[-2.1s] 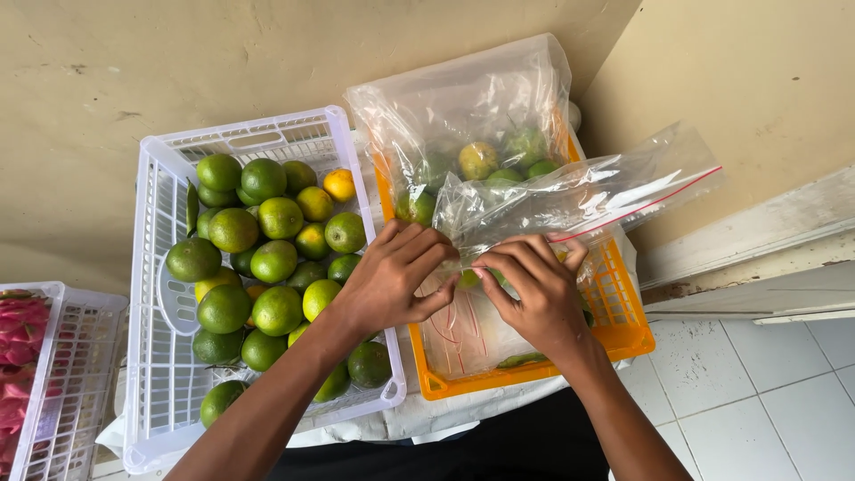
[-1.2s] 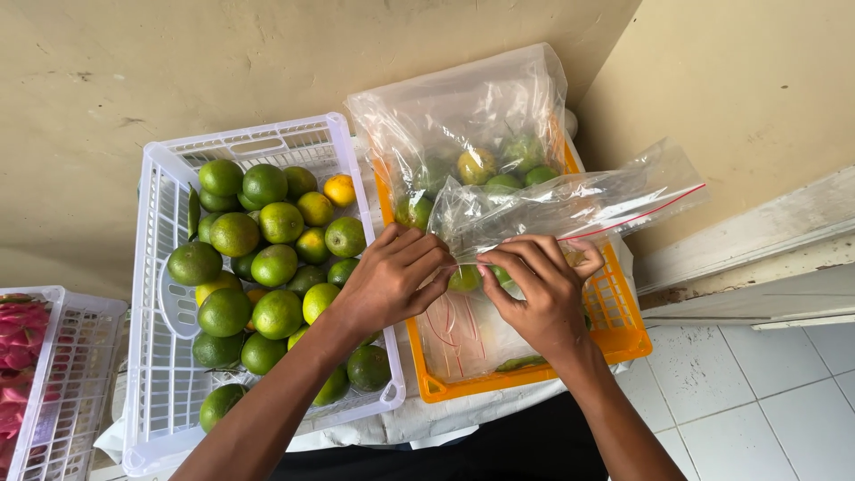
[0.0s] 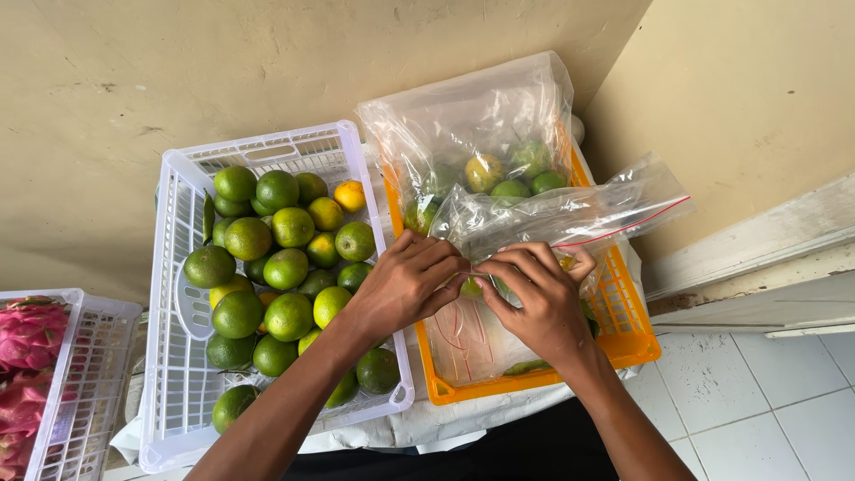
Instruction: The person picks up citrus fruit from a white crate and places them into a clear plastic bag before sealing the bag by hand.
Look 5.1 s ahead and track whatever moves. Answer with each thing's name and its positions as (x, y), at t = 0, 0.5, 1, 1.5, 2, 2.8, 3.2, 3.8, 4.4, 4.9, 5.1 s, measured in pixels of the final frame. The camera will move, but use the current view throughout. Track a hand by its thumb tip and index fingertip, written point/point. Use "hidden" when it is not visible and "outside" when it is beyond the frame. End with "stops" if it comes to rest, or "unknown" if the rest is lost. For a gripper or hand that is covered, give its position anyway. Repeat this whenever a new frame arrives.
empty clear zip bag with red seal line: (554, 216) (551, 219) (550, 223) (544, 220) (528, 236) (506, 232) stops
left hand: (470, 271)/(461, 278) (472, 278)/(463, 273) (470, 274)/(460, 281) (462, 267)/(449, 277) (457, 258)/(451, 275) (443, 248)/(439, 259) (453, 258)/(446, 272) (464, 276)/(453, 281) (464, 274)/(454, 282) (459, 264)/(456, 272) (458, 261)/(450, 270)
right hand: (484, 275)/(483, 274) (492, 270)/(493, 270) (487, 276)/(488, 275) (493, 263)/(494, 267) (482, 271)/(482, 269) (501, 252)/(541, 220) (482, 273)/(480, 267) (481, 275)/(480, 275) (477, 276)/(478, 276) (479, 271)/(480, 269) (484, 271)/(483, 268)

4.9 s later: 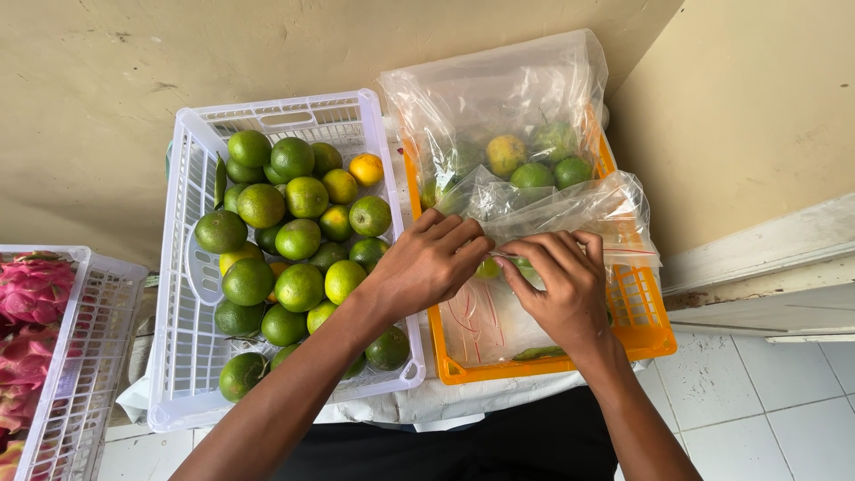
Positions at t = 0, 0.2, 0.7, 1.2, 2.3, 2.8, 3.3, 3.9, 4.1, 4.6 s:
empty clear zip bag with red seal line: (538, 214) (539, 213) (538, 214) (534, 214) (520, 211) (517, 212) (511, 213) (506, 210) stops

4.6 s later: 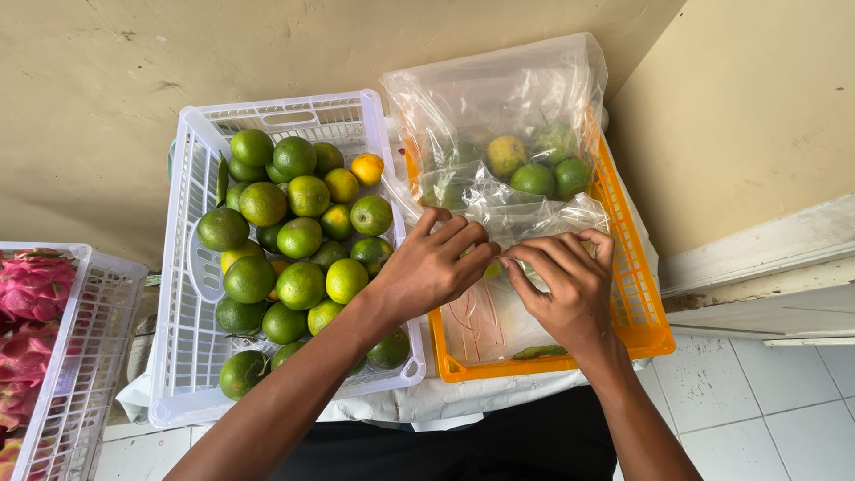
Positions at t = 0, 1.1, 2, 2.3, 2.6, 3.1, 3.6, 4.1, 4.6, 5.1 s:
empty clear zip bag with red seal line: (501, 210) (492, 205) (489, 206) (489, 207) (488, 204) (488, 204) (485, 202) stops

